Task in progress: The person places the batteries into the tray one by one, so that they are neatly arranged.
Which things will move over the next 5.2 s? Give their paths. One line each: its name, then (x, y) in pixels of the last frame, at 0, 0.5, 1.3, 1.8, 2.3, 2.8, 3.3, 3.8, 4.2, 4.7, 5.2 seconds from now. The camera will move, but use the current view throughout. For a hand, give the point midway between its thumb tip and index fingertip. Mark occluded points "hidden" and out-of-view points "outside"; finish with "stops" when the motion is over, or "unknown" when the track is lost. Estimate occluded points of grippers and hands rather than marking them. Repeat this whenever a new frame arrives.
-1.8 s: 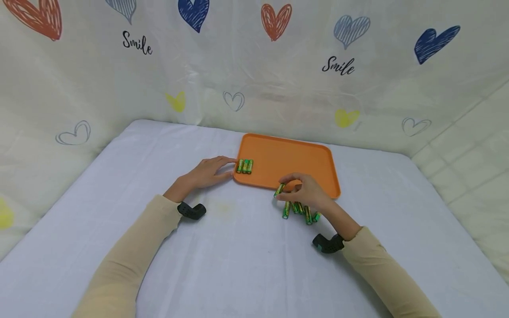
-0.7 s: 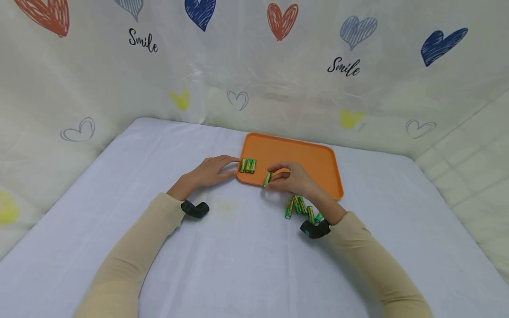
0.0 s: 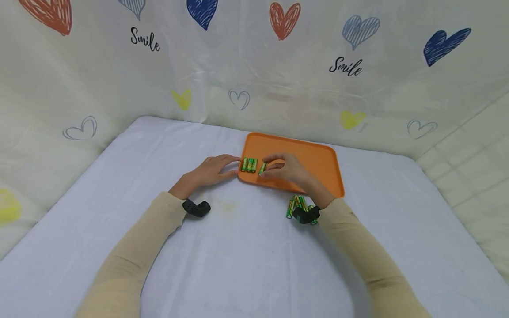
right hand: (269, 168) (269, 165) (264, 166) (263, 166) (263, 167) (266, 166) (270, 170) (271, 177) (278, 182) (287, 190) (296, 199)

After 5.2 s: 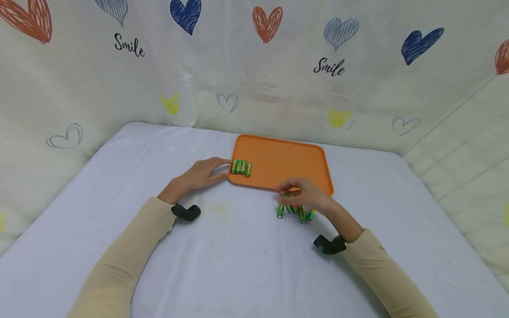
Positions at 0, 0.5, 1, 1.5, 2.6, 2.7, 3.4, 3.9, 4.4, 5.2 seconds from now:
green AA battery: (281, 209) (281, 209) (281, 209) (281, 209) (281, 197) (279, 195) (271, 187) (262, 181) (261, 174) (256, 172)
right hand: (285, 198) (287, 205) (287, 211) (286, 212) (286, 199) (286, 196) (277, 188) (268, 182) (267, 175) (263, 172)

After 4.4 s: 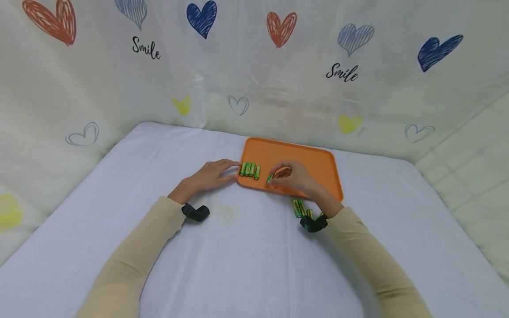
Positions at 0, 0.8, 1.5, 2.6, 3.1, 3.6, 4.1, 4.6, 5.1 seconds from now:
green AA battery: (270, 178) (265, 175) (260, 174) stops
right hand: (277, 178) (272, 175) (268, 174) (271, 175) (276, 182) (282, 187) (292, 190) (302, 197) (310, 203)

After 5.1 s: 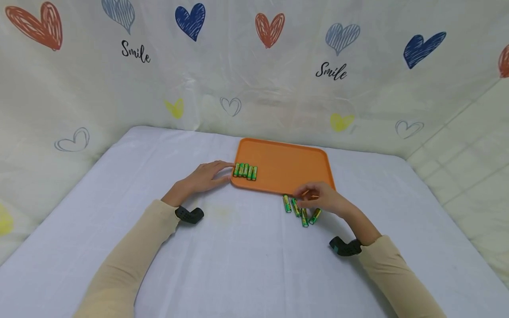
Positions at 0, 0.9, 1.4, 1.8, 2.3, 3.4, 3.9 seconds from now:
green AA battery: (296, 208) (296, 208) (296, 208) (297, 209) (296, 209) (284, 193) (276, 185)
right hand: (303, 201) (302, 209) (301, 210) (301, 212) (301, 211) (289, 195) (281, 186)

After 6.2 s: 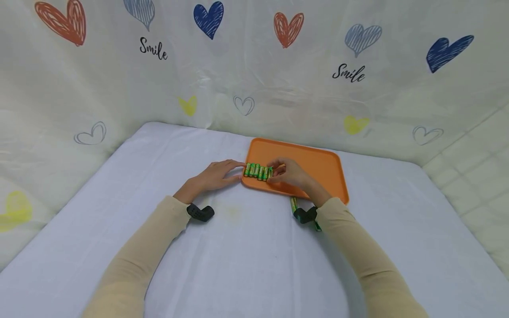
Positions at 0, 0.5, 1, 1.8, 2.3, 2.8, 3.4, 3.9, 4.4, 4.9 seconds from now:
right hand: (274, 174) (275, 174) (277, 175) (282, 178) (287, 187) (298, 194) (311, 204) (322, 214) (322, 221) (324, 224)

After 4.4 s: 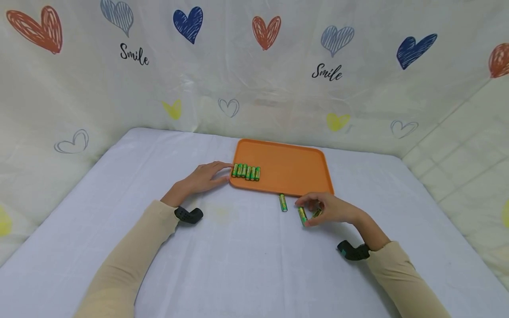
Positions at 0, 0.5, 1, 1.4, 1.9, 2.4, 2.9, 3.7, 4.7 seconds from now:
green AA battery: (303, 216) (303, 216) (303, 213) (302, 204) (294, 195) (286, 186) (277, 182) (264, 175) (261, 174)
right hand: (307, 216) (309, 218) (309, 214) (308, 206) (300, 197) (293, 186) (282, 182) (271, 174) (267, 172)

